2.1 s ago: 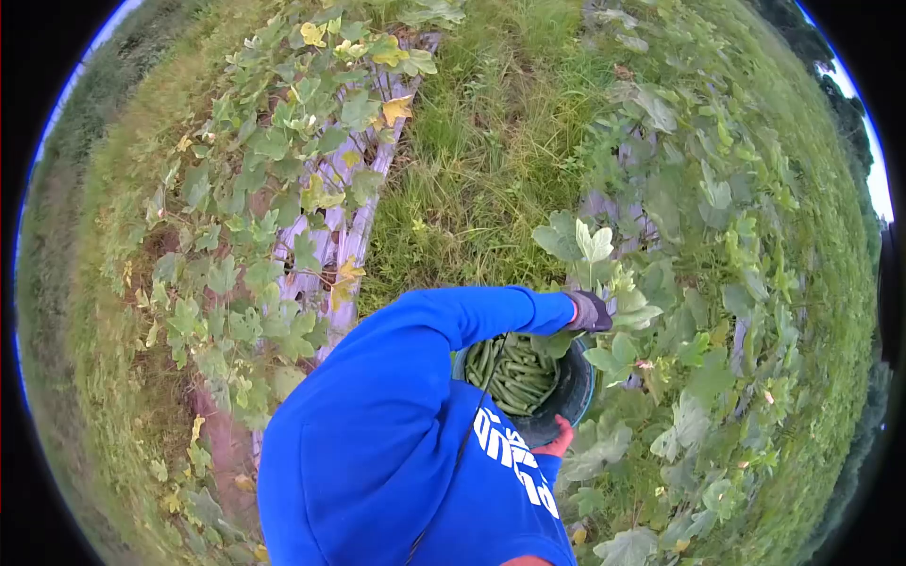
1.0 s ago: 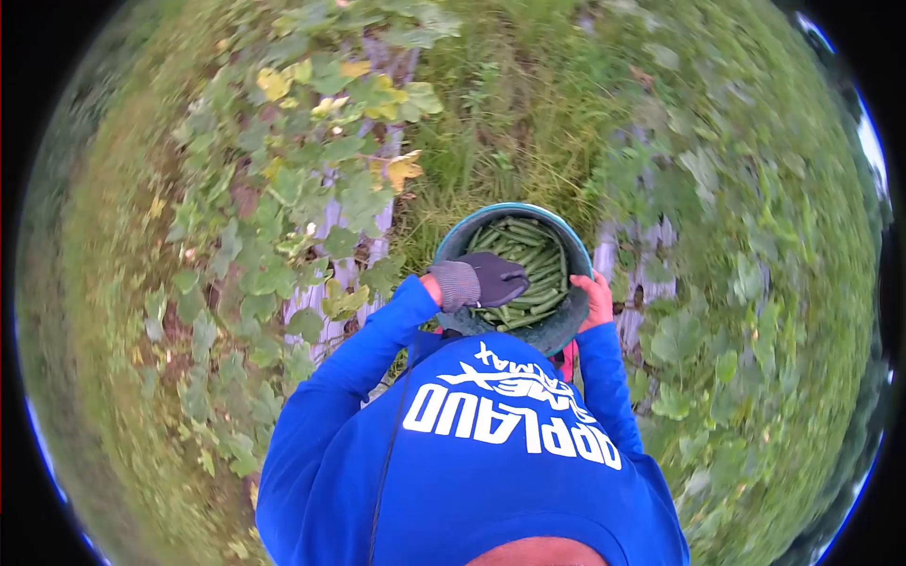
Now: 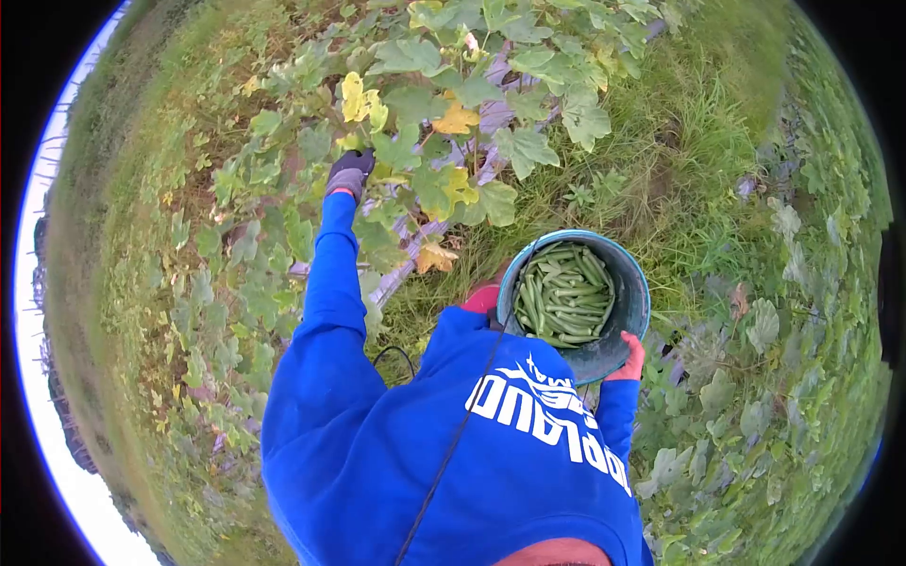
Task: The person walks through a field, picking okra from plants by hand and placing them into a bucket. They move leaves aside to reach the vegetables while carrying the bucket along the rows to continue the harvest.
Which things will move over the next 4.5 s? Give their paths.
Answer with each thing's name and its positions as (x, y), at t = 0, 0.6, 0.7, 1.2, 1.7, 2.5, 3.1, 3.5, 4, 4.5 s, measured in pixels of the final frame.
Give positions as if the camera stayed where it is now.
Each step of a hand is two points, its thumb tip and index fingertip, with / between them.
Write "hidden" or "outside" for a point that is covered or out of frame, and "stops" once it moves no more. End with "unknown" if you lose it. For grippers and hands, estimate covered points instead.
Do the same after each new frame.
blue plastic bucket: (573, 306) (580, 273) (581, 277) (583, 310) (613, 276) (636, 171) (657, 185) (655, 193) (654, 207) (638, 212)
green okra pod: hidden hidden (386, 210) (610, 297) hidden hidden hidden hidden hidden hidden
left hand: (371, 148)/(357, 158) (367, 181)/(384, 176) (376, 194)/(388, 199) (608, 300)/(600, 294) (582, 203)/(587, 206) outside/(598, 5) (583, 8)/(577, 5) (570, 17)/(560, 11) (548, 97)/(540, 107) (582, 80)/(583, 87)
right hand: (627, 339)/(621, 335) (640, 306)/(634, 303) (640, 308)/(634, 306) (641, 338)/(640, 334) (666, 312)/(659, 308) (690, 202)/(687, 202) (701, 219)/(698, 220) (689, 232)/(692, 240) (685, 247)/(688, 253) (675, 255)/(678, 253)

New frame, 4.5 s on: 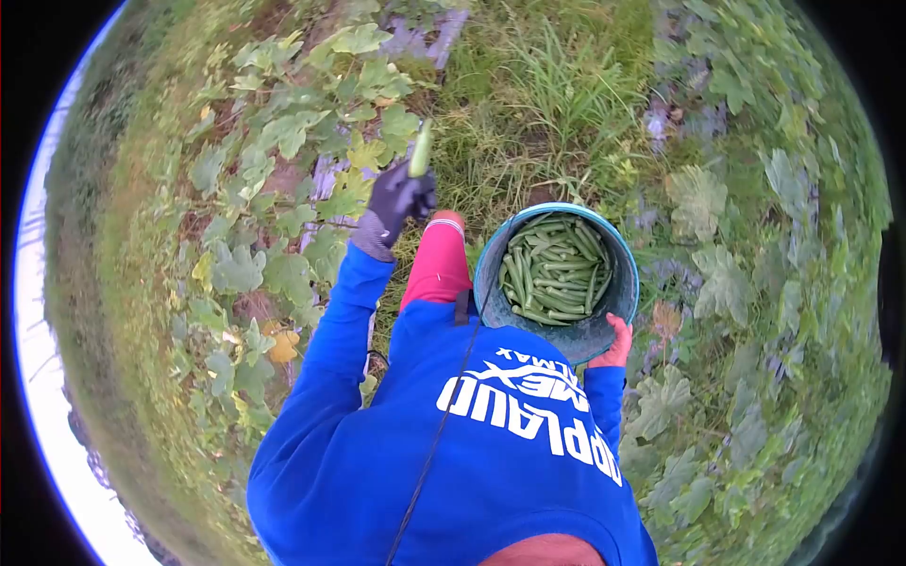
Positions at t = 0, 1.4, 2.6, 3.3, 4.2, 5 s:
blue plastic bucket: (556, 282) (510, 167) (504, 174) (494, 158) (501, 180) (578, 197)
left hand: (428, 179)/(433, 182) (383, 116)/(390, 128) (394, 203)/(392, 216) (380, 223)/(373, 232) (375, 153)/(380, 160) (621, 123)/(636, 129)
right hand: (613, 318)/(616, 308) (566, 159)/(557, 164) (567, 180)/(578, 173) (560, 160)/(580, 157) (547, 207)/(565, 200) (593, 264)/(603, 261)

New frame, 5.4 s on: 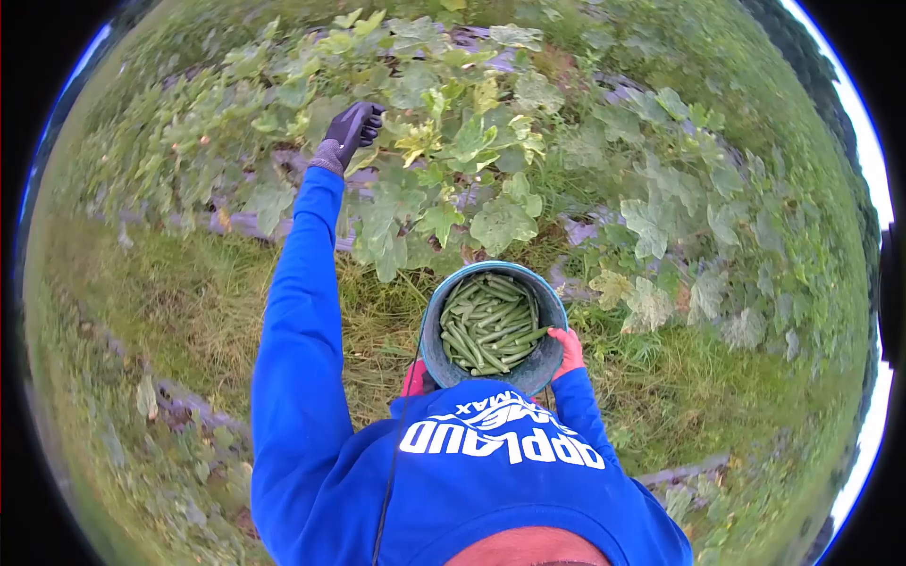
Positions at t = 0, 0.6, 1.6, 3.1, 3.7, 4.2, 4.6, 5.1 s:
blue plastic bucket: (494, 331) (490, 315) (529, 331) (273, 296) (230, 283) (216, 248) (212, 245) (189, 247)
left hand: (369, 109)/(381, 113) (422, 130)/(427, 118) (403, 185)/(392, 189) (224, 300)/(233, 299) (189, 301)/(199, 299) (176, 250)/(185, 251) (173, 241)/(179, 240) (161, 245)/(166, 246)
right hand: (555, 331)/(554, 325) (545, 336)/(548, 330) (578, 351)/(583, 350) (286, 246)/(286, 248) (240, 248)/(247, 244) (229, 218)/(235, 218) (223, 213)/(227, 215) (197, 218)/(202, 218)

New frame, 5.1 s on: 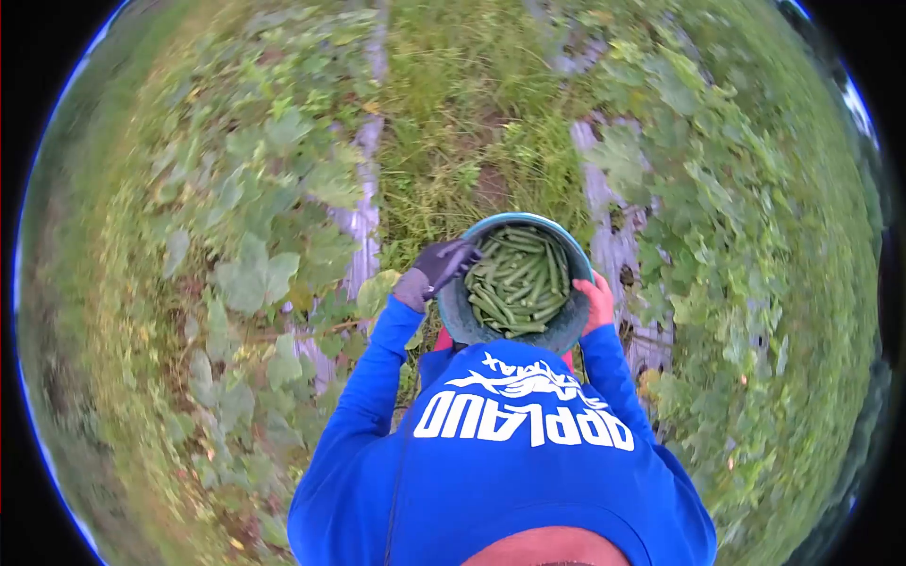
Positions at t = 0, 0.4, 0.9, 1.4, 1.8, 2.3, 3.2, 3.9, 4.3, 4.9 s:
blue plastic bucket: (514, 287) (512, 240) (575, 203) (628, 205) (618, 195) (588, 145) outside outside outside outside
left hand: (469, 248)/(480, 255) (458, 183)/(468, 198) (649, 130)/(644, 133) (705, 172)/(687, 168) (675, 128)/(669, 136) (638, 57)/(636, 67) outside outside outside outside
right hand: (581, 282)/(582, 269) (572, 237)/(581, 229) (621, 225)/(625, 221) (668, 235)/(665, 239) (654, 226)/(649, 223) (629, 167)/(623, 168) outside outside outside outside

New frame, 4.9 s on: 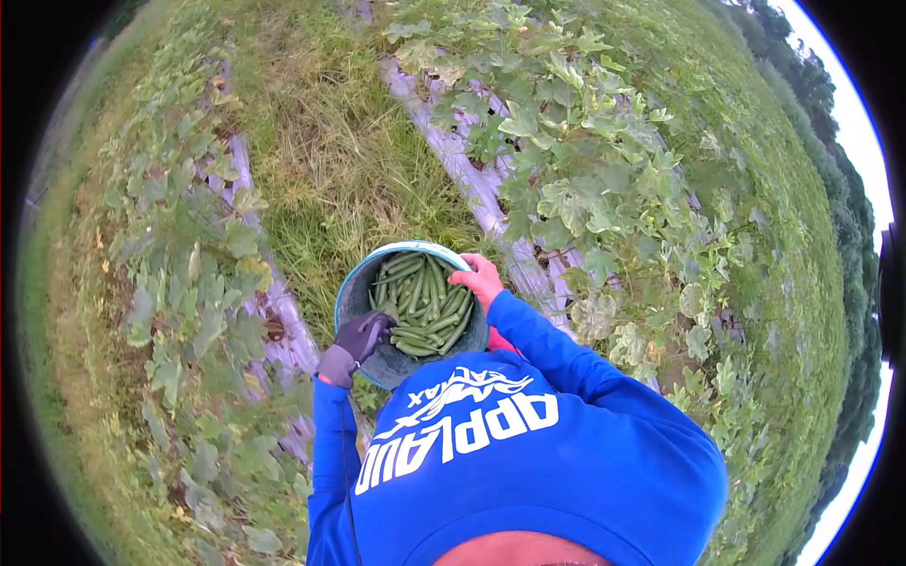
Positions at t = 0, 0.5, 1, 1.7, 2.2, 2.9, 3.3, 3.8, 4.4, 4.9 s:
blue plastic bucket: (412, 314) (367, 222) (371, 122) (303, 64) (277, 48) (293, 15) (289, 14) (264, 9) (272, 0) outside
left hand: (380, 317)/(393, 323) (343, 212)/(352, 222) (361, 88)/(362, 99) (286, 45)/(293, 51) (260, 45)/(265, 50) (279, 7)/(283, 12) (278, 3)/(281, 7) (250, 3)/(253, 6) outside outside
right hand: (455, 276)/(459, 259) (403, 186)/(405, 176) (413, 93)/(409, 95) (332, 39)/(331, 40) (297, 30)/(302, 33) (314, 5)/(314, 7) (307, 3)/(312, 4) outside outside outside

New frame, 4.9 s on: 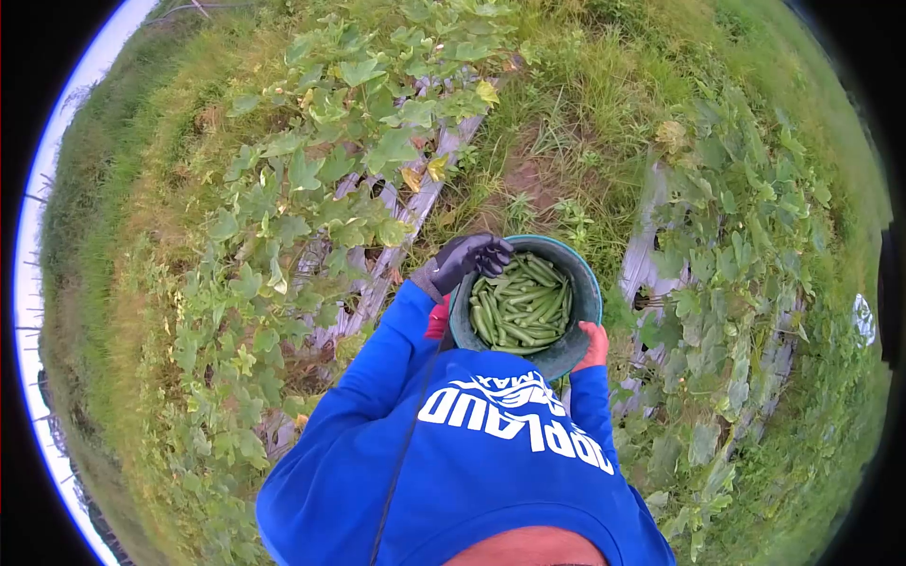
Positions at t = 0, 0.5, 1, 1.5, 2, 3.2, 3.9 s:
blue plastic bucket: (525, 307) (526, 140) (544, 90) (636, 42) (696, 47) (790, 54) (828, 94)
left hand: (487, 235)/(508, 251) (494, 104)/(501, 117) (511, 46)/(518, 58) outside/(594, 3) (672, 26)/(677, 39) (791, 62)/(785, 63) (794, 62)/(793, 68)
right hand: (585, 326)/(584, 316) (575, 143)/(586, 144) (583, 93)/(590, 101) (667, 52)/(671, 60) (719, 57)/(716, 61) (804, 71)/(806, 82) (839, 109)/(840, 118)

